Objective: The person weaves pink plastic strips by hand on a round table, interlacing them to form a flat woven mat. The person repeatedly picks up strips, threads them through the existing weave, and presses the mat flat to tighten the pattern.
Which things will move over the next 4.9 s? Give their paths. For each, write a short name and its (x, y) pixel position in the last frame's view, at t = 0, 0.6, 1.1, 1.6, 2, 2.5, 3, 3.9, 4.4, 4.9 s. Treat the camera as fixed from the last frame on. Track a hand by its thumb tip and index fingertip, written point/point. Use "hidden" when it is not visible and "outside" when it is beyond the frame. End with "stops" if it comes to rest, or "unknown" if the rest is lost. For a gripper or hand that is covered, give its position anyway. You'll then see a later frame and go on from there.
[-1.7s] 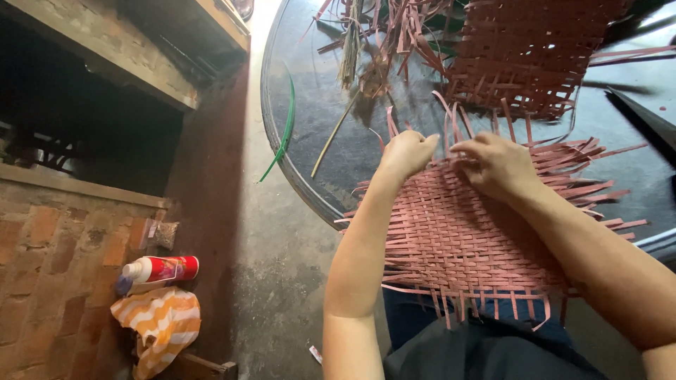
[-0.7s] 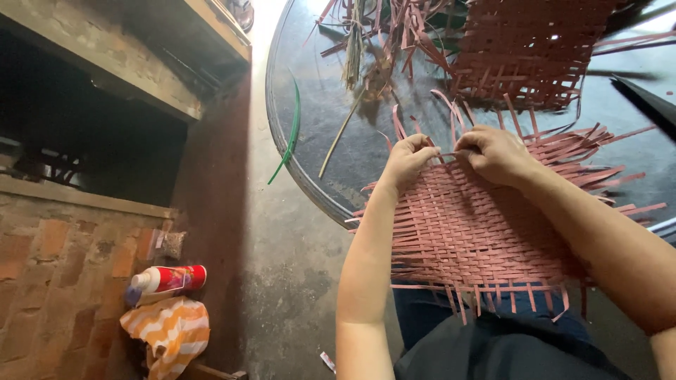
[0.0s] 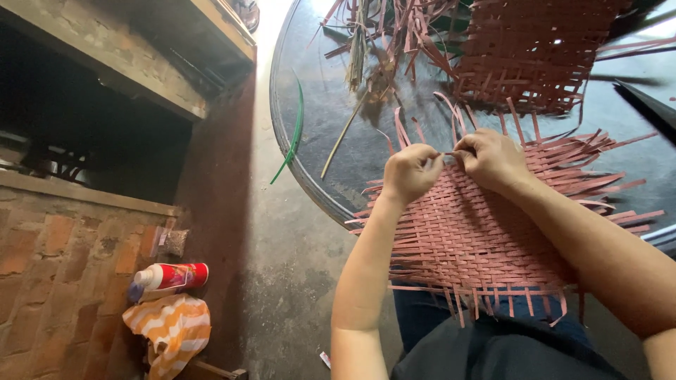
thin pink weaving strip: (448, 154) (446, 161) (441, 163) (438, 163) (425, 167) stops
left hand: (443, 158)/(439, 160) (435, 168)/(432, 168) (414, 174)/(409, 180) (413, 174)/(412, 175) (410, 161)/(414, 159) (410, 142)/(411, 142) (416, 143)/(411, 146) (416, 156)/(419, 155) (418, 179)/(424, 171) (413, 174)/(410, 175)
right hand: (455, 154)/(456, 153) (457, 158)/(452, 156) (451, 163)/(450, 156) (444, 160)/(442, 152) (429, 170)/(430, 164) (430, 172)/(428, 168) (436, 174)/(429, 166) (435, 173)/(430, 166) (431, 165)/(430, 163) (432, 167)/(429, 166)

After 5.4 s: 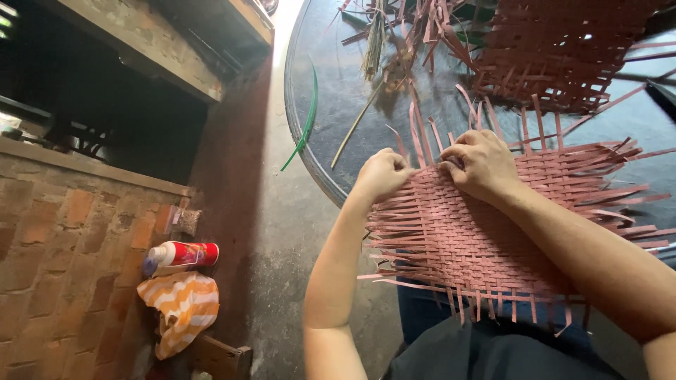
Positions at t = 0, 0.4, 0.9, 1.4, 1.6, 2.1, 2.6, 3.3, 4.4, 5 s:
pink woven mat with long loose ends: (489, 224) (488, 224) (497, 224) (497, 226) (497, 226) (496, 225) (496, 224) (508, 228) (490, 210) (488, 214)
thin pink weaving strip: (435, 166) (434, 165) (432, 168) (419, 168) (417, 166) (415, 162) (418, 162) (448, 167) (431, 150) hidden
left hand: (413, 171)/(408, 175) (400, 173)/(397, 174) (411, 161)/(401, 146) (405, 153)/(407, 156) (405, 160)/(404, 159) (403, 165)/(404, 160) (409, 160)/(412, 156) (415, 176)/(419, 161) (374, 168)/(380, 163) (411, 170)/(411, 168)
right hand: (445, 165)/(443, 156) (444, 166)/(444, 160) (443, 166)/(443, 162) (428, 168)/(424, 165) (425, 166)/(424, 165) (423, 163)/(424, 161) (423, 164)/(423, 163) (459, 215)/(462, 161) (429, 197)/(440, 144) (430, 200)/(440, 146)

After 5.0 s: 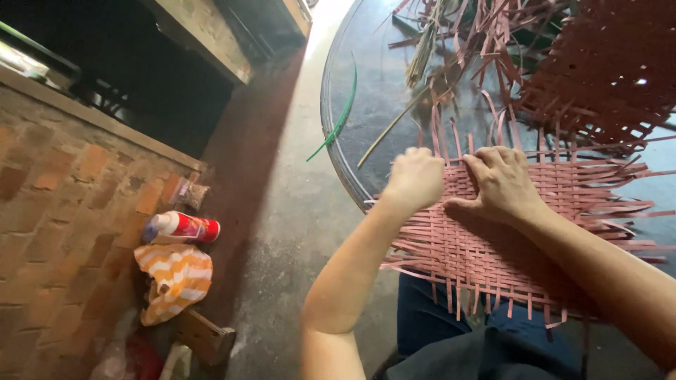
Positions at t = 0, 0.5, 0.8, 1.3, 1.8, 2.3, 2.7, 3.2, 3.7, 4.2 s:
left hand: (435, 175)/(435, 174) (446, 155)/(458, 144) (458, 186)/(452, 184) (450, 188)/(442, 164) (455, 183)/(457, 164) (458, 184)/(453, 169) (468, 185)/(474, 162) (474, 180)/(482, 164) (464, 180)/(472, 165) (508, 181)/(509, 159)
right hand: (447, 206)/(465, 158) (452, 206)/(469, 163) (453, 205)/(468, 167) (456, 207)/(469, 163) (458, 203)/(475, 162) (477, 204)/(490, 155) (484, 206)/(511, 158) (484, 205)/(511, 163) (508, 189)/(536, 144) (519, 202)/(536, 160)

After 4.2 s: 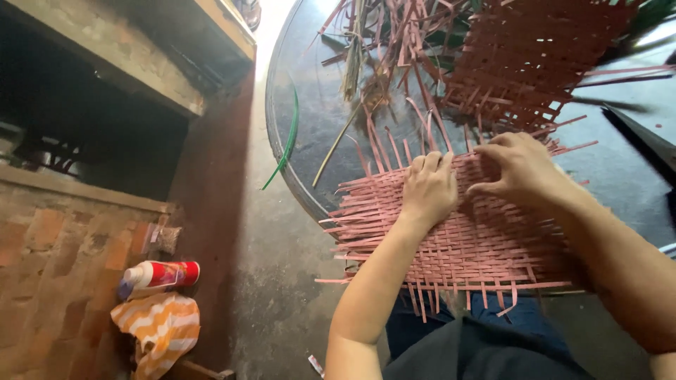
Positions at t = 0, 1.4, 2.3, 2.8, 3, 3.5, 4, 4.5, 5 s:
trimmed pink woven mat: (522, 57) (522, 57) (522, 57) (522, 57) (522, 57) (512, 52) outside outside outside
left hand: (453, 175)/(450, 153) (458, 177)/(455, 145) (357, 116)/(363, 116) (386, 85)/(389, 91) (429, 106)/(421, 98) (471, 146)/(466, 145) stops
right hand: (467, 193)/(474, 150) (464, 204)/(451, 173) (473, 148)/(475, 141) (481, 137)/(482, 133) (580, 80)/(578, 76) (526, 73)/(538, 69) outside (569, 23)/(609, 36) (601, 92)/(609, 52)

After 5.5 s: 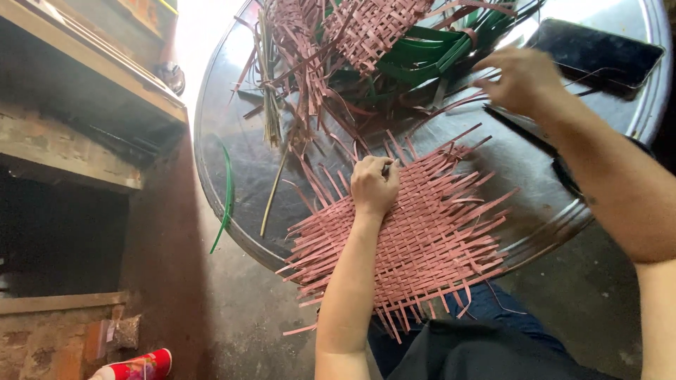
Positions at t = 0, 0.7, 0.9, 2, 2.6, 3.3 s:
long pink plastic strip: (491, 93) (533, 87) (549, 86) (387, 190) (434, 207) (481, 139)
left hand: (394, 164)/(392, 166) (406, 171)/(399, 165) (432, 207)/(434, 199) (412, 207)/(426, 205) (444, 206)/(454, 208) (426, 203)/(412, 177)
right hand: (473, 82)/(475, 66) (566, 101)/(548, 96) (594, 120)/(594, 116) (457, 258)/(448, 251) (480, 258)/(464, 257) (485, 151)/(473, 131)

